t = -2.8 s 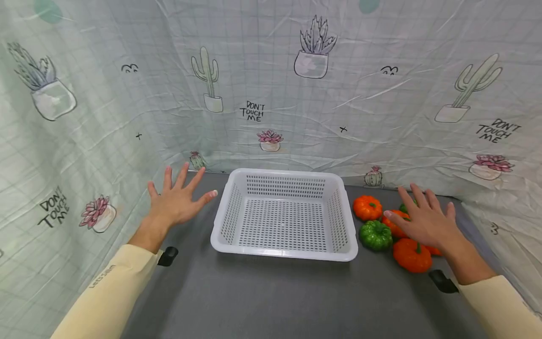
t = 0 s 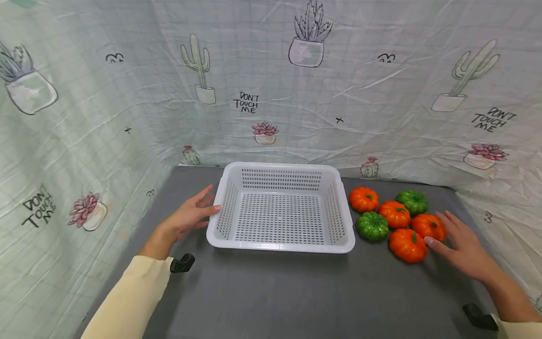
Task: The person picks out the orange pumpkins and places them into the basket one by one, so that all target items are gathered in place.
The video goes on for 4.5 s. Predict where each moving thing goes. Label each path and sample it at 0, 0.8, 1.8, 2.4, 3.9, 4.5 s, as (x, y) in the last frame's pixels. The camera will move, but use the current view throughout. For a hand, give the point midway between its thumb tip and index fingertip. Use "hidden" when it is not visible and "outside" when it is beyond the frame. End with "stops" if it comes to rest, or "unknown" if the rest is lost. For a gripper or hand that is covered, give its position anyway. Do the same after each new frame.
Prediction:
small orange pumpkin: (429, 228) (429, 228) (429, 228) (432, 226) (426, 214) (412, 210)
right hand: (432, 226) (436, 227) (433, 227) (435, 226) (427, 213) (415, 208)

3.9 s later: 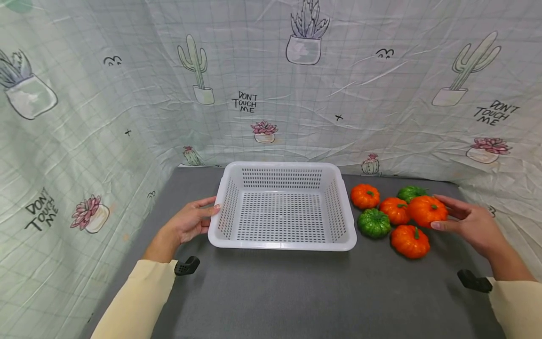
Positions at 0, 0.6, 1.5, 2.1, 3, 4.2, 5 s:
small orange pumpkin: (427, 211) (413, 207) (396, 205) (387, 200) (367, 197) (352, 189) (336, 187)
right hand: (429, 209) (417, 205) (400, 201) (391, 198) (371, 194) (354, 186) (339, 185)

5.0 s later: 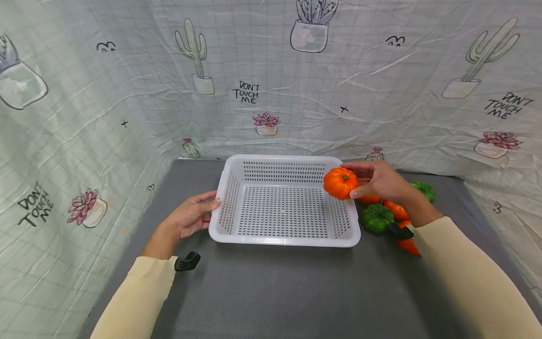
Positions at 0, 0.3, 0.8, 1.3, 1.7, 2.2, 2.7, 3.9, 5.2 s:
small orange pumpkin: (340, 183) (334, 183) (323, 182) (315, 182) (309, 182) (300, 182) (292, 182) (274, 184) (259, 181)
right hand: (344, 180) (336, 180) (325, 180) (317, 180) (311, 180) (302, 180) (293, 180) (273, 183) (259, 179)

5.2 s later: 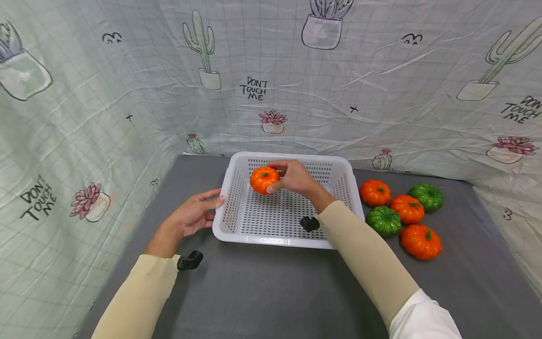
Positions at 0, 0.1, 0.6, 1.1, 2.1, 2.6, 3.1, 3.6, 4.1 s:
right hand: (264, 178) (263, 178) (258, 179) (258, 183) (260, 185) (267, 182) (277, 175) (286, 171) (297, 168)

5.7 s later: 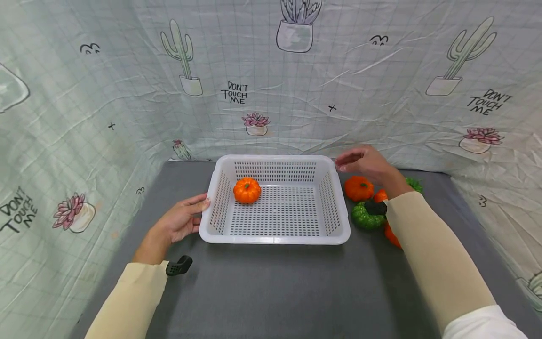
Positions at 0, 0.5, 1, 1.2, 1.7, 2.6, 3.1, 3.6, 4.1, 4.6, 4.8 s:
small orange pumpkin: (358, 189) (358, 189) (358, 189) (358, 189) (358, 189) (356, 186) (358, 184) (357, 180) (355, 175) (351, 171) (348, 170)
right hand: (337, 165) (353, 170) (359, 174) (361, 175) (358, 182) (354, 182) (355, 179) (355, 174) (353, 171) (348, 166) (345, 165)

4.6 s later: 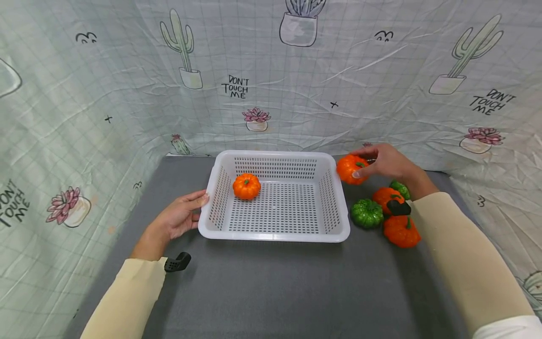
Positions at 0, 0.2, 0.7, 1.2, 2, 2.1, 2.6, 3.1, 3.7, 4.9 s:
small orange pumpkin: (352, 169) (349, 168) (341, 167) (332, 167) (314, 167) (312, 168) (301, 170) (295, 173) (290, 176) (287, 186)
right hand: (350, 164) (347, 163) (338, 162) (329, 161) (311, 162) (308, 162) (298, 166) (291, 169) (286, 173) (282, 183)

